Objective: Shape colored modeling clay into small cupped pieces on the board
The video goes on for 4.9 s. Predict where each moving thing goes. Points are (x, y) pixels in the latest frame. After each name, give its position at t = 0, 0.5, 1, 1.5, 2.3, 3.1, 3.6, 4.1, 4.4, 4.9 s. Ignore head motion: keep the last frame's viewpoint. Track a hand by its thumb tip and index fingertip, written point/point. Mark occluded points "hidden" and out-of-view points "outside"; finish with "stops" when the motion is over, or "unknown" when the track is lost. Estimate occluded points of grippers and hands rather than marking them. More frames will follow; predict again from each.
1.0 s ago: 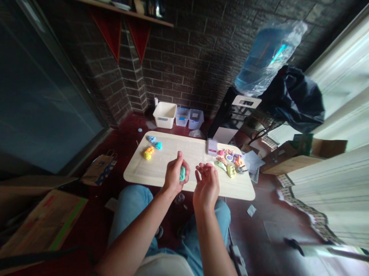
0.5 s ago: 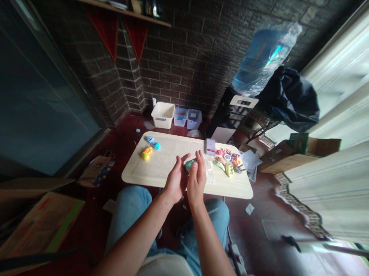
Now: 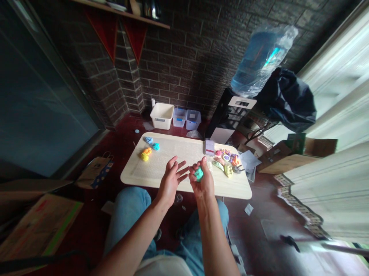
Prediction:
green modeling clay: (198, 174) (190, 185) (183, 181) (180, 179) (202, 182) (185, 184) (180, 183) (181, 179) (181, 177) (177, 180)
left hand: (177, 161)/(178, 157) (181, 160)/(183, 156) (181, 156)/(185, 177) (181, 157)/(192, 163) (173, 159)/(182, 163) (184, 162)/(190, 175) (182, 163)/(191, 160) (176, 162)/(186, 152) (180, 158)/(188, 151) (178, 155)/(189, 150)
right hand: (201, 157)/(199, 165) (197, 161)/(191, 176) (209, 169)/(203, 163) (181, 175)/(179, 159) (213, 159)/(205, 175) (206, 166)/(197, 160) (180, 166)/(173, 155) (176, 162)/(183, 143) (199, 154)/(197, 143) (182, 169)/(177, 152)

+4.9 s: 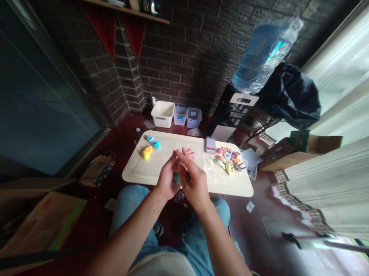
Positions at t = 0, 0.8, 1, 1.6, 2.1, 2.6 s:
left hand: (178, 153)/(190, 148) (176, 161)/(186, 151) (162, 157)/(181, 148) (176, 163)/(190, 155) (181, 169)/(186, 159) (167, 159)/(180, 152)
right hand: (182, 167)/(177, 150) (183, 168)/(193, 144) (175, 176)/(182, 149) (185, 173)/(192, 150) (203, 161)/(198, 149) (175, 173)/(177, 155)

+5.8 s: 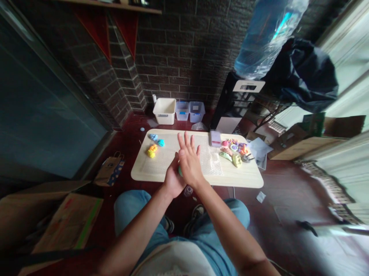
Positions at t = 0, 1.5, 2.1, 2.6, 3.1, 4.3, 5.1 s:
green modeling clay: (180, 171) hidden (181, 185) (184, 184) (188, 184) (182, 174) (190, 168)
right hand: (178, 153)/(178, 137) (177, 166)/(178, 147) (187, 160)/(168, 155) unknown

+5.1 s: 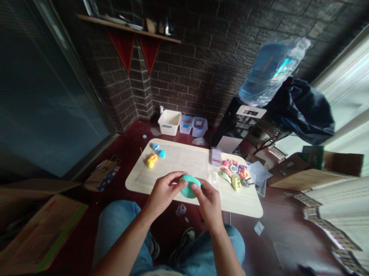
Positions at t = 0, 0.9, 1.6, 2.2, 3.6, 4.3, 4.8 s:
green modeling clay: (190, 186) (189, 188) (186, 194) (185, 187) (186, 199) (184, 197) (183, 188)
left hand: (187, 182)/(188, 174) (188, 184)/(187, 180) (183, 185)/(187, 184) (185, 184)/(186, 174) (184, 189)/(185, 190) (183, 186)/(185, 183) (179, 181)/(177, 176)
right hand: (192, 184)/(189, 180) (187, 186)/(187, 193) (188, 187)/(187, 194) (189, 186)/(188, 195) (190, 190)/(186, 191) (188, 190)/(186, 194) (186, 188)/(184, 190)

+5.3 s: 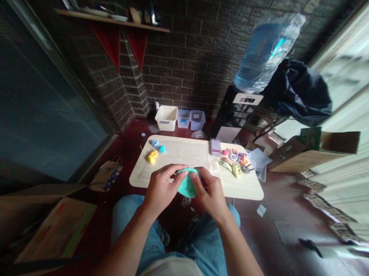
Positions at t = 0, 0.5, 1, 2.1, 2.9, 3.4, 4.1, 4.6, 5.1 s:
green modeling clay: (188, 183) (188, 174) (189, 177) (186, 176) (189, 176) (186, 177) (187, 179) (191, 175) (189, 181)
left hand: (185, 172)/(188, 169) (185, 170)/(183, 160) (188, 172)/(187, 168) (188, 169)/(189, 167) (184, 171)/(185, 162) (182, 168)/(184, 164) (184, 170)/(186, 164) (185, 171)/(183, 164) (189, 170)/(194, 164)
right hand: (191, 175)/(189, 179) (191, 174)/(191, 181) (193, 172)/(197, 185) (192, 175)/(189, 172) (194, 171)/(196, 180) (191, 170)/(189, 171) (192, 170)/(192, 178) (192, 168)/(194, 177) (193, 171)/(191, 173)

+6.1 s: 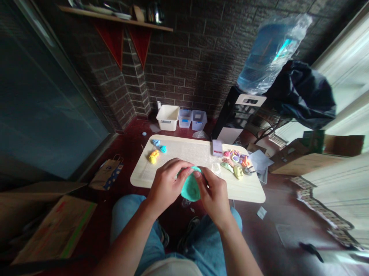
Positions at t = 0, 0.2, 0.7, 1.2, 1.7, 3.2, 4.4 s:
green modeling clay: (192, 186) (193, 182) (194, 181) (194, 182) (193, 180) (192, 185) (193, 177)
right hand: (196, 173)/(192, 178) (196, 172)/(193, 169) (196, 172)/(194, 177) (193, 174)/(192, 173) (192, 173)/(193, 179) (196, 175)/(192, 174) (194, 170)/(196, 176)

